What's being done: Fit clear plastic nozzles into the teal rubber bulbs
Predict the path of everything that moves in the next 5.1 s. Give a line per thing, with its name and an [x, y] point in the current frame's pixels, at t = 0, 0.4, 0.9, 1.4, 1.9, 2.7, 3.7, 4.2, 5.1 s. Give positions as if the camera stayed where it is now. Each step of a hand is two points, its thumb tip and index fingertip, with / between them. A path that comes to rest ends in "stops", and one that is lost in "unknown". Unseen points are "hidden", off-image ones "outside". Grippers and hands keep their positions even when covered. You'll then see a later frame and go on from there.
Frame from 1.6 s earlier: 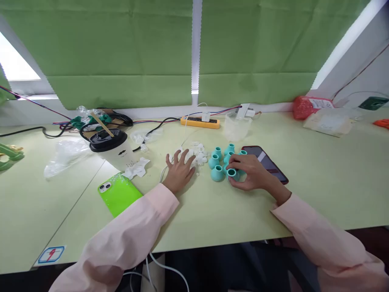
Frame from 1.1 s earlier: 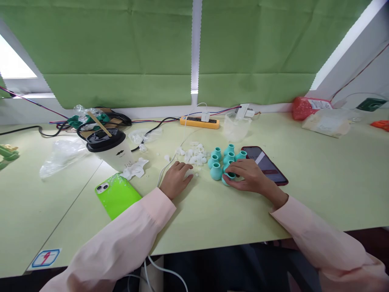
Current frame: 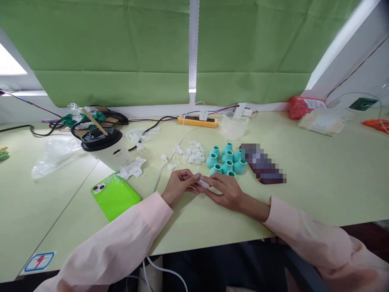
clear plastic connector tube: [203, 183] [199, 192] [202, 187] [203, 185] [205, 184] stops
left hand: [200, 174]/[196, 182] [196, 175]/[198, 173] [200, 180]/[202, 178] [200, 180]/[201, 178] [200, 185]/[206, 177] [201, 188]/[207, 178] [199, 182]/[205, 179] [198, 181]/[204, 177] [200, 181]/[202, 177]
right hand: [204, 189]/[199, 181] [204, 198]/[197, 193] [207, 193]/[204, 185] [209, 191]/[205, 187] [208, 191]/[207, 185] [208, 190]/[209, 189] [208, 190]/[206, 185] [208, 189]/[204, 184] [209, 189]/[205, 180]

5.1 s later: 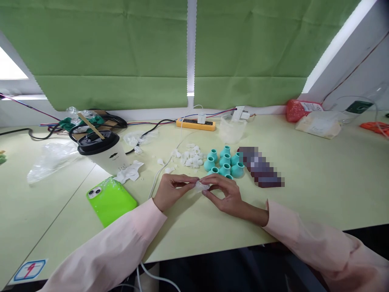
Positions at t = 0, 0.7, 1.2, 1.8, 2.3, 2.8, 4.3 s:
clear plastic connector tube: [202, 187] [201, 185] [199, 189] [204, 188] [203, 189] [203, 192] [198, 200]
left hand: [197, 185]/[199, 181] [195, 184]/[194, 176] [187, 179]/[191, 179] [199, 189]/[201, 186] [196, 188]/[200, 189] [197, 194]/[199, 195] [182, 168]/[184, 162]
right hand: [206, 193]/[202, 184] [207, 192]/[207, 190] [205, 193]/[203, 193] [206, 195]/[203, 184] [206, 195]/[202, 184] [206, 197]/[201, 187] [201, 205]/[199, 203]

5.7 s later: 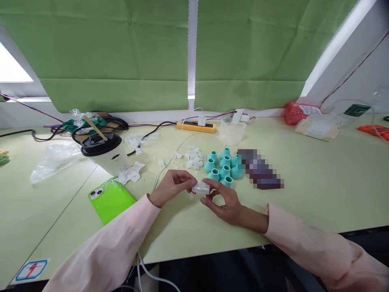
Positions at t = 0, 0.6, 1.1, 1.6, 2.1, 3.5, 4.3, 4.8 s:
clear plastic connector tube: [201, 188] [202, 201] [202, 200] [203, 192] stops
left hand: [197, 182]/[198, 185] [177, 184]/[180, 182] [187, 181]/[185, 183] [197, 185]/[195, 191] [201, 187]/[200, 188] [196, 192]/[204, 185] [194, 195]/[205, 184] [201, 198]/[205, 186]
right hand: [203, 200]/[204, 181] [203, 206]/[198, 200] [202, 205]/[196, 199] [204, 197]/[200, 189] [202, 198]/[199, 188] [202, 197]/[204, 189] stops

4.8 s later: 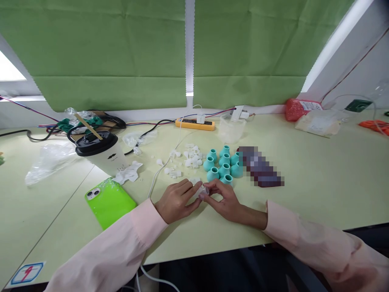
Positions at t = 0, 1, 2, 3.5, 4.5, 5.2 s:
teal rubber bulb: [226, 180] [226, 180] [224, 184] [218, 187] [214, 192] [215, 195]
clear plastic connector tube: [203, 191] [203, 194] [191, 184] [192, 186] [198, 189] [200, 193]
left hand: [199, 198]/[204, 185] [199, 198]/[203, 188] [192, 188]/[193, 179] [198, 193]/[193, 180] [200, 193]/[201, 184] [201, 198]/[204, 190]
right hand: [202, 197]/[204, 190] [205, 199]/[205, 190] [220, 172]/[236, 177] [210, 189]/[209, 184] [209, 194]/[209, 192] [208, 211]/[213, 206]

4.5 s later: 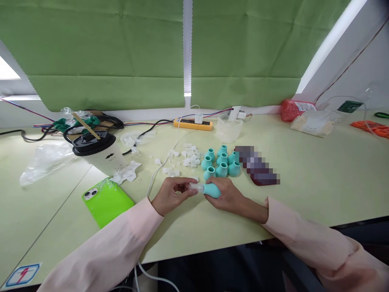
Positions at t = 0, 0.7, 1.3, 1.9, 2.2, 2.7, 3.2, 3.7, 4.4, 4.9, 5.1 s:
translucent white nozzle tip: hidden hidden hidden hidden hidden hidden hidden hidden [170, 170] [170, 167] [181, 171]
left hand: [198, 192]/[199, 183] [199, 196]/[202, 189] [195, 184]/[195, 183] [198, 192]/[198, 185] [198, 194]/[200, 187] [199, 197]/[201, 190] [198, 196]/[201, 186] [174, 166]/[179, 163] [164, 167]/[168, 162] [173, 169]/[173, 165] [184, 175]/[183, 169]
right hand: [207, 192]/[207, 191] [206, 210]/[211, 204] [204, 195]/[204, 182] [203, 201]/[205, 196] [204, 205]/[205, 200] [208, 206]/[209, 201] [206, 202]/[204, 200] [206, 187]/[206, 189] [210, 189]/[208, 190] [207, 189]/[206, 190] [206, 188]/[204, 189]

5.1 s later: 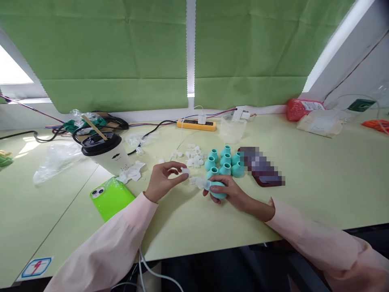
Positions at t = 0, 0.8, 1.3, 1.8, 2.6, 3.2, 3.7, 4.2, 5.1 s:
teal rubber bulb: [218, 190] [220, 190] [219, 191] [219, 189] [219, 193] [217, 193] [216, 188] [211, 192] [156, 168]
clear plastic connector tube: [202, 183] [202, 184] [202, 188] [202, 189] [203, 191] [200, 192] [201, 185] [198, 185] [150, 158]
translucent white nozzle tip: [185, 171] [191, 181] [193, 187] [193, 189] [194, 191] [192, 191] [191, 183] [188, 182] [147, 152]
left hand: [188, 175]/[186, 169] [195, 187]/[196, 177] [193, 192]/[197, 184] [195, 195]/[199, 187] [195, 195]/[200, 188] [195, 195]/[200, 188] [196, 189]/[198, 179] [194, 190]/[196, 180] [153, 155]/[150, 144]
right hand: [209, 188]/[207, 189] [209, 193]/[208, 181] [209, 196]/[206, 183] [209, 196]/[206, 187] [210, 199]/[204, 188] [206, 199]/[203, 188] [205, 193]/[204, 182] [203, 200]/[201, 182] [204, 198]/[200, 184]

